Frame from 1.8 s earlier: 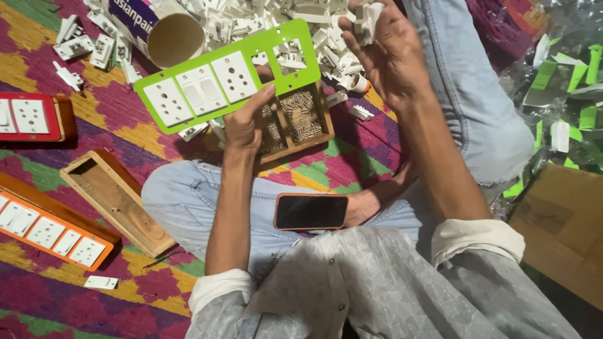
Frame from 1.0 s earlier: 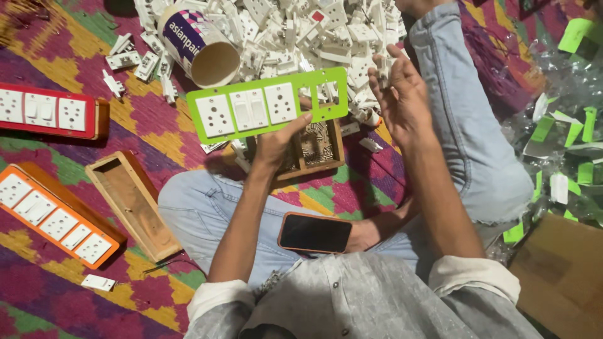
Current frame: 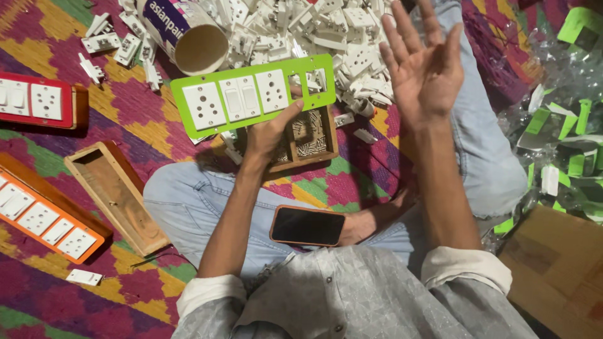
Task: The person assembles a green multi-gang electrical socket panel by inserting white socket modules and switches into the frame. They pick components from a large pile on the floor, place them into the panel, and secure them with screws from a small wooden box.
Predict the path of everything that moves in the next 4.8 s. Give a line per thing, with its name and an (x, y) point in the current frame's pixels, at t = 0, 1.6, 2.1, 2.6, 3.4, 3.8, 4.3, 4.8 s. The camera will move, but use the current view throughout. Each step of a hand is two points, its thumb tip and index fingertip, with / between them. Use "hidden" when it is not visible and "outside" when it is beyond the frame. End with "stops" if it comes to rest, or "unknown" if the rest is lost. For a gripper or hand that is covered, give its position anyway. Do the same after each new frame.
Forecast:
green socket panel: (253, 95) (273, 97) (272, 98) (264, 95) (273, 101) (279, 101) stops
left hand: (300, 106)/(299, 95) (317, 106)/(312, 95) (316, 106)/(312, 95) (309, 105)/(306, 96) (316, 119)/(313, 104) (324, 119)/(317, 92) (317, 113)/(311, 100) (321, 114)/(313, 98)

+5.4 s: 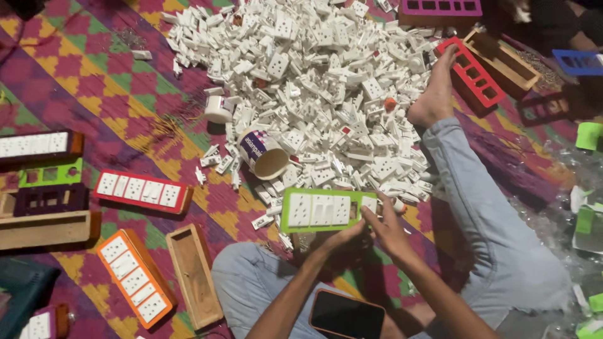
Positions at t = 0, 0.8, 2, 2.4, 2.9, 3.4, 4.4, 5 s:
green socket panel: (332, 210) (296, 210) (284, 202) (291, 201) (290, 202) (297, 203) (305, 211) (310, 223)
white five-pin socket module: (368, 207) (350, 204) (338, 200) (344, 200) (344, 200) (353, 209) (363, 215) (368, 221)
small metal screw: hidden hidden hidden hidden (370, 205) (354, 204) (362, 205) hidden
left hand: (360, 222)/(372, 238) (346, 214)/(349, 211) (327, 205)/(318, 199) (334, 210)/(327, 204) (335, 211)/(327, 205) (342, 218)/(337, 217) (343, 230)/(350, 219) (341, 235)/(355, 223)
right hand: (365, 211)/(374, 193) (378, 209)/(374, 199) (357, 231)/(357, 220) (357, 235)/(358, 232) (373, 209)/(375, 202) (352, 217)/(363, 212) (362, 206)/(370, 204) (370, 210)/(375, 207)

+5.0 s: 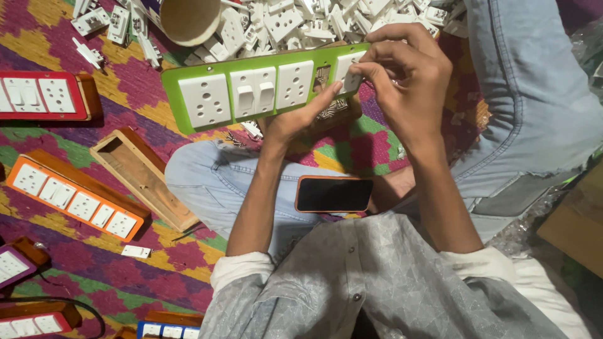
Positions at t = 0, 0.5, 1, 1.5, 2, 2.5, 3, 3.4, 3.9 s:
green socket panel: (273, 87) (283, 95) (291, 85) (288, 49) (308, 55) (301, 51) (362, 109) (381, 134) (367, 129)
white five-pin socket module: (350, 72) (353, 76) (358, 72) (354, 55) (362, 62) (364, 64) (421, 107) (416, 128) (402, 119)
left hand: (316, 96)/(333, 78) (309, 95)/(339, 89) (339, 96)/(356, 97) (341, 67)/(334, 46) (357, 73)/(357, 53) (353, 78)/(347, 60) (381, 156)/(372, 141) (396, 156)/(412, 119) (377, 151)/(395, 113)
right hand: (358, 61)/(365, 56) (354, 70)/(368, 63) (359, 73)/(380, 51) (359, 48)/(365, 32) (373, 54)/(376, 46) (375, 55)/(377, 42) (423, 93)/(417, 79) (419, 117)/(411, 107) (415, 109)/(402, 85)

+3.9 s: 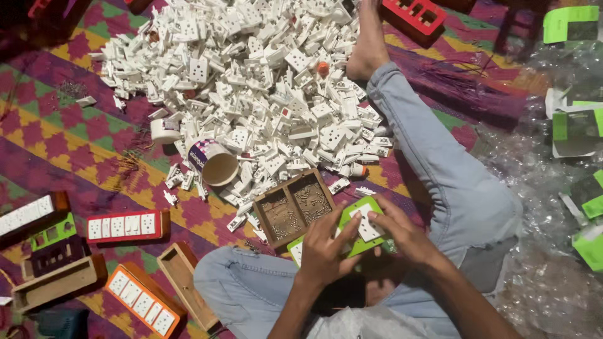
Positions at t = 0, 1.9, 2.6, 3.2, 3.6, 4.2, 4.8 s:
green socket panel: (339, 234) hidden (270, 208) (319, 215) stops
white five-pin socket module: (367, 222) hidden (260, 180) (321, 180) stops
right hand: (372, 213)/(364, 197) (321, 207)/(318, 201) (318, 196)/(320, 192) (337, 182)/(339, 176) (333, 183)/(331, 176) (332, 182)/(331, 176) (328, 191)/(328, 174)

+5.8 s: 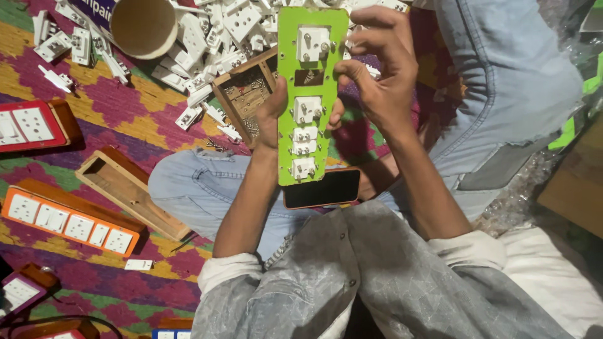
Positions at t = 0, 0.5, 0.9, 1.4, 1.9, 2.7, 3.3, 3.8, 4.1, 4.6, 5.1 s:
green socket panel: (308, 99) (304, 98) (306, 97) (303, 95) (302, 87) (262, 83) (262, 92) (266, 96) (265, 90) (266, 96) (266, 101)
white five-pin socket module: (312, 44) (309, 43) (310, 42) (301, 36) (279, 37) (223, 19) (236, 25) (242, 29) (243, 26) (248, 32) (245, 34)
left hand: (276, 76)/(330, 70) (275, 73)/(330, 69) (275, 73)/(330, 65) (268, 73)/(322, 67) (286, 56)/(273, 32) (219, 28)/(211, 14) (236, 36)/(238, 27) (239, 33)/(241, 21) (240, 28)/(243, 16) (246, 32)/(247, 21) (241, 37)/(243, 27)
right hand: (339, 61)/(342, 42) (337, 64)/(333, 45) (335, 65)/(334, 51) (340, 62)/(346, 40) (310, 105)/(307, 73) (292, 93)/(279, 82) (322, 63)/(327, 55) outside outside (313, 146)/(309, 132) outside/(594, 70)

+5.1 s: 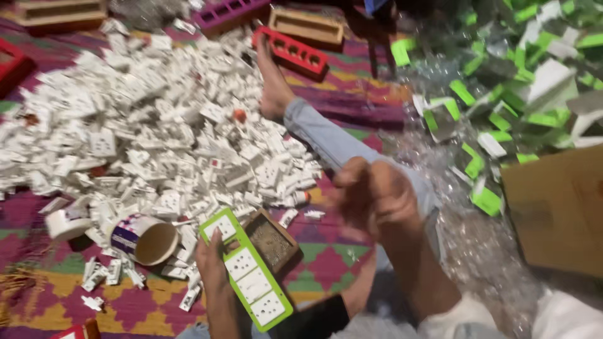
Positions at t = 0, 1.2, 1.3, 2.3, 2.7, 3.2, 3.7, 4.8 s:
green socket panel: (246, 268) (247, 270) (245, 271) (235, 269) (213, 279) (282, 269) (285, 263) (279, 265)
white five-pin socket module: (220, 228) (222, 231) (220, 232) (203, 233) (186, 234) (270, 234) stops
left hand: (217, 231)/(219, 224) (219, 232)/(221, 225) (219, 235)/(220, 228) (197, 238)/(205, 227) (180, 246)/(198, 248) (270, 233)/(261, 221) (271, 233)/(265, 217) (274, 235)/(268, 225)
right hand: (356, 195)/(357, 192) (286, 239)/(287, 233) (312, 173)/(312, 172) (384, 85)/(369, 87) (422, 122)/(412, 119) (287, 246)/(287, 243) (289, 235)/(288, 228) (288, 231)/(289, 226)

